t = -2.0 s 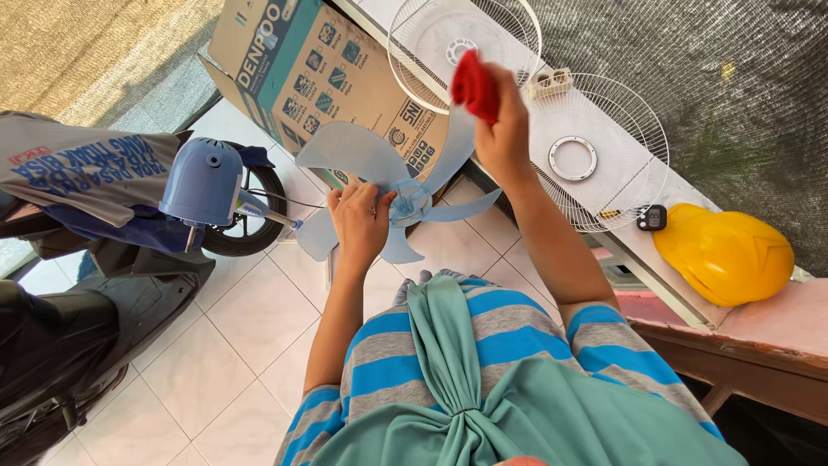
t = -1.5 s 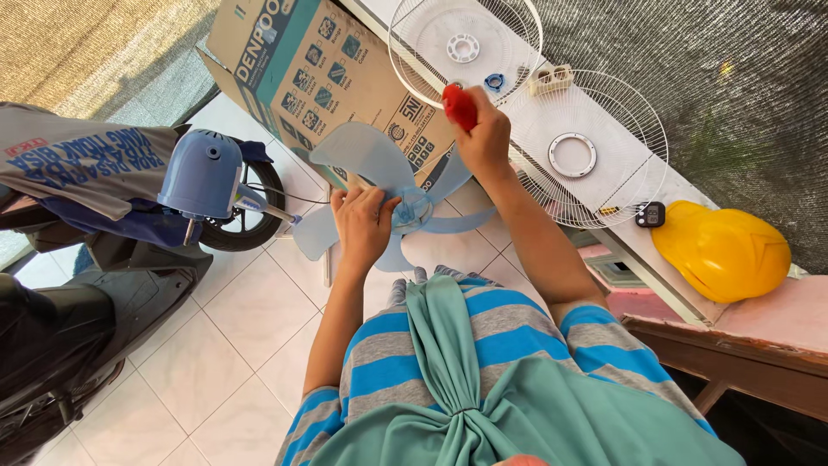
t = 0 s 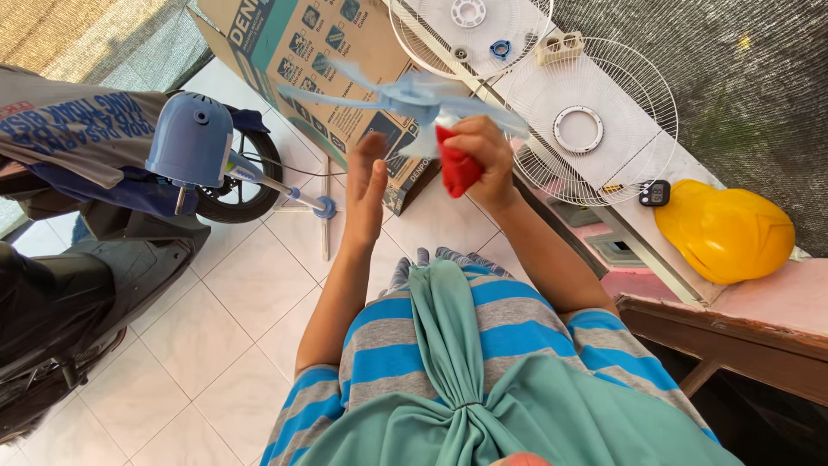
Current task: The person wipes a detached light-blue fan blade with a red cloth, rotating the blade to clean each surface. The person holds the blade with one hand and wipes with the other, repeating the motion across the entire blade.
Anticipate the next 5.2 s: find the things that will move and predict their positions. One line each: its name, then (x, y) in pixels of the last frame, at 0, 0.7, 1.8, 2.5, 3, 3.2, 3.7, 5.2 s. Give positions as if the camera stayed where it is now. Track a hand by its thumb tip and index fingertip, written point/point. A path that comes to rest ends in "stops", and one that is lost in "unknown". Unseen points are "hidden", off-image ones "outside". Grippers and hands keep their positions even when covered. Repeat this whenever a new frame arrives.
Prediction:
light-blue fan blade: (411, 96) (403, 71) (414, 74) (410, 69) (391, 58) (394, 54) (401, 65) (405, 97)
red cloth: (457, 163) (444, 131) (408, 153) (430, 131) (426, 165) (423, 165) (383, 200) (460, 106)
left hand: (382, 162)/(377, 134) (396, 177)/(397, 148) (394, 184)/(399, 155) (389, 184)/(392, 154) (384, 175)/(384, 144) (386, 172)/(386, 141) (329, 179)/(390, 146) (378, 199)/(384, 172)
right hand: (444, 163)/(453, 147) (427, 165)/(441, 107) (421, 169)/(404, 136) (437, 143)/(434, 120) (434, 179)/(420, 149) (432, 176)/(417, 148) (397, 206)/(371, 186) (455, 115)/(459, 88)

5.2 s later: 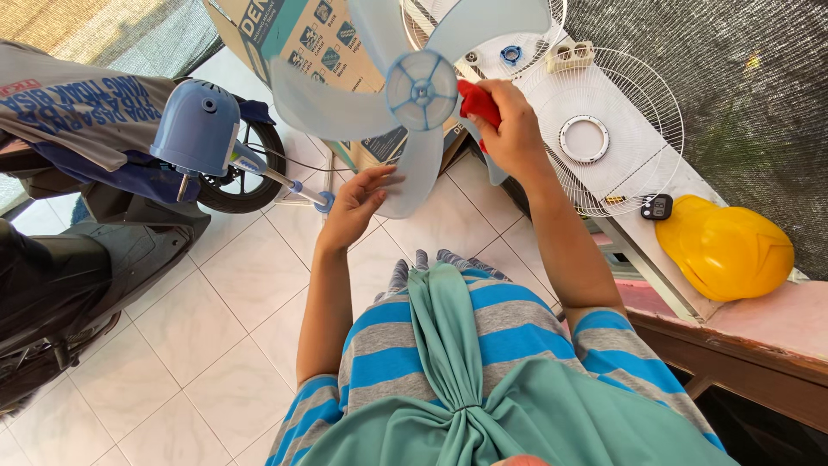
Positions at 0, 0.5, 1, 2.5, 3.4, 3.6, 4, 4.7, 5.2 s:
light-blue fan blade: (422, 91) (396, 123) (391, 133) (328, 105) (392, 143) (395, 149) (397, 152) (394, 161) (388, 162)
red cloth: (477, 104) (449, 135) (443, 126) (437, 184) (455, 126) (432, 131) (430, 137) (428, 125) (497, 116)
left hand: (387, 193)/(395, 166) (389, 154)/(385, 144) (385, 160)/(383, 155) (330, 136)/(334, 135) (383, 170)/(381, 169) (385, 176)/(382, 172) (385, 175)/(379, 168) (380, 185)/(376, 174) (376, 186)/(372, 177)
right hand: (471, 112)/(477, 85) (457, 144)/(448, 117) (448, 141)/(442, 107) (448, 188)/(436, 171) (454, 131)/(455, 104) (439, 138)/(424, 116) (435, 144)/(425, 120) (441, 125)/(425, 105) (499, 102)/(504, 88)

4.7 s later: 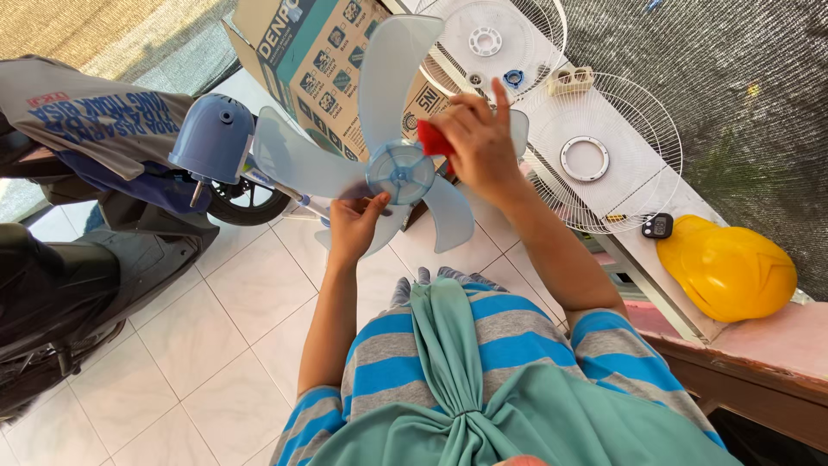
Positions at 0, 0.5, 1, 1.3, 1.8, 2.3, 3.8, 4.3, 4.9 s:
light-blue fan blade: (400, 172) (394, 173) (387, 166) (388, 167) (375, 161) (392, 166) (402, 190) (403, 195) (413, 189)
red cloth: (433, 137) (499, 130) (498, 140) (492, 139) (505, 132) (458, 156) (395, 185) (452, 74) (461, 117)
left hand: (386, 195)/(383, 184) (382, 195)/(378, 187) (377, 190)/(374, 185) (380, 190)/(377, 184) (366, 185)/(365, 182) (381, 189)/(380, 186) (393, 208)/(388, 198) (389, 216)/(378, 213) (397, 209)/(388, 206)
right hand: (446, 138)/(431, 118) (501, 118)/(505, 105) (501, 126)/(495, 120) (498, 125)/(487, 125) (503, 132)/(515, 118) (462, 158)/(465, 137) (410, 180)/(388, 169) (450, 81)/(447, 57) (458, 101)/(458, 101)

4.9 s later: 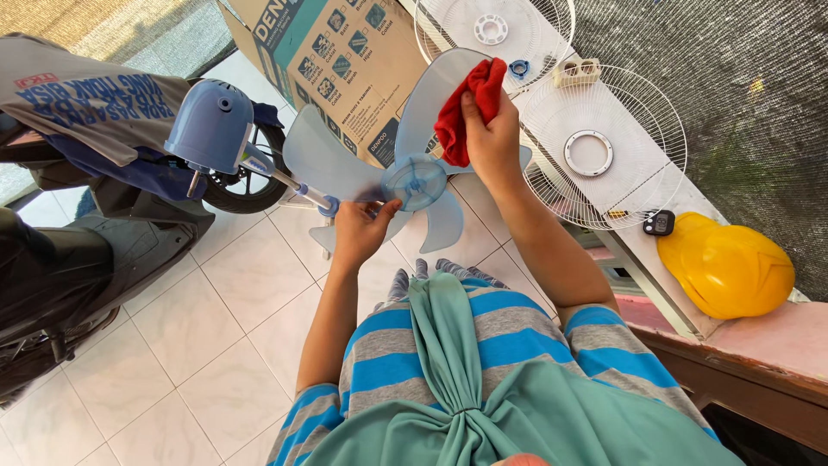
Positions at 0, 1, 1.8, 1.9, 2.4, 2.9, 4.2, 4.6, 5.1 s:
light-blue fan blade: (415, 183) (419, 172) (406, 186) (407, 188) (413, 188) (415, 187) (397, 183) (406, 187) (409, 188)
red cloth: (467, 109) (457, 150) (385, 182) (380, 170) (394, 70) (401, 87) (430, 139) (462, 122) (407, 161)
left hand: (400, 203)/(390, 199) (411, 192)/(389, 185) (401, 201)/(388, 193) (404, 201)/(386, 198) (407, 205)/(386, 195) (405, 202)/(384, 203) (391, 200)/(369, 202) (398, 202)/(378, 203) (406, 201)/(384, 201)
right hand: (464, 93)/(463, 92) (438, 159)/(447, 149) (396, 187)/(380, 165) (388, 180)/(375, 154) (394, 81)/(401, 51) (398, 104)/(388, 61) (430, 148)/(430, 122) (448, 130)/(466, 109) (415, 168)/(417, 151)

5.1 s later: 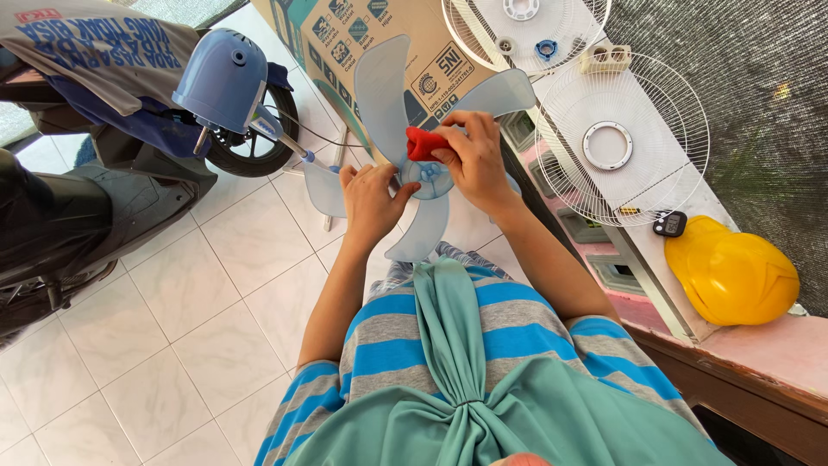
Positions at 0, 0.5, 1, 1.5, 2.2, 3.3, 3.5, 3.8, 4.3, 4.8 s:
light-blue fan blade: (424, 172) (419, 168) (424, 164) (426, 162) (425, 167) (425, 164) (443, 151) (433, 181) (428, 181) (425, 176)
red cloth: (426, 144) (417, 134) (431, 124) (444, 128) (434, 132) (515, 91) (498, 105) (433, 155) (491, 102) (455, 124)
left hand: (419, 185)/(398, 184) (416, 181)/(393, 178) (420, 178)/(396, 179) (418, 180)/(393, 182) (416, 185)/(390, 183) (404, 176)/(378, 147) (379, 163)/(338, 134) (424, 157)/(432, 142) (407, 143)/(415, 134) (401, 139)/(405, 121)
right hand: (433, 152)/(437, 134) (434, 155)/(433, 124) (448, 141)/(448, 117) (455, 144)/(459, 117) (452, 128)/(435, 114) (515, 87)/(519, 70) (509, 107)/(502, 85) (448, 155)/(433, 133) (487, 109)/(494, 79) (448, 114)/(458, 92)

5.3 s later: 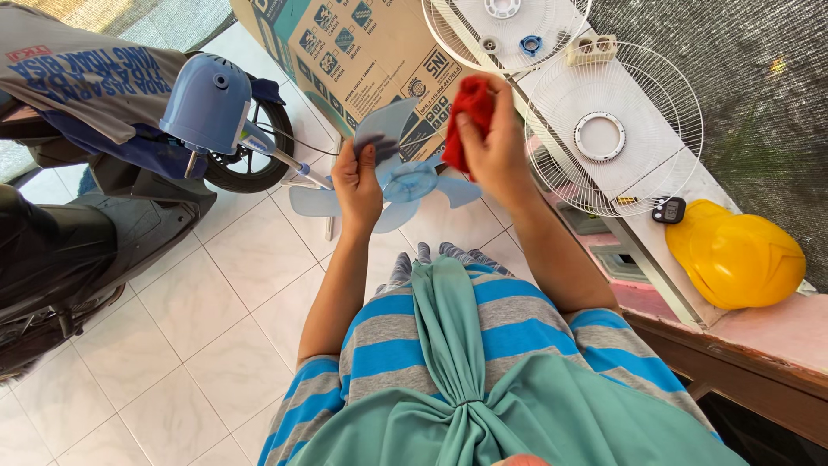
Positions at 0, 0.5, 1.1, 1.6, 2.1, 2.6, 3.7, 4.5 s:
light-blue fan blade: (406, 181) (399, 185) (381, 181) (385, 182) (429, 176) (425, 186) (428, 170) (427, 175)
red cloth: (468, 116) (407, 158) (498, 114) (497, 124) (449, 139) (453, 140) (465, 118) (415, 121)
left hand: (371, 144)/(381, 138) (371, 146)/(376, 135) (334, 148)/(342, 140) (336, 151)/(344, 144) (396, 163)/(380, 136) (405, 164)/(410, 151) (382, 147)/(387, 136) (367, 138)/(385, 132)
right hand: (462, 117)/(478, 78) (406, 162)/(408, 145) (495, 114)/(497, 93) (492, 117)/(498, 97) (460, 145)/(447, 120) (468, 144)/(451, 117) (466, 107)/(471, 83) (431, 140)/(415, 113)

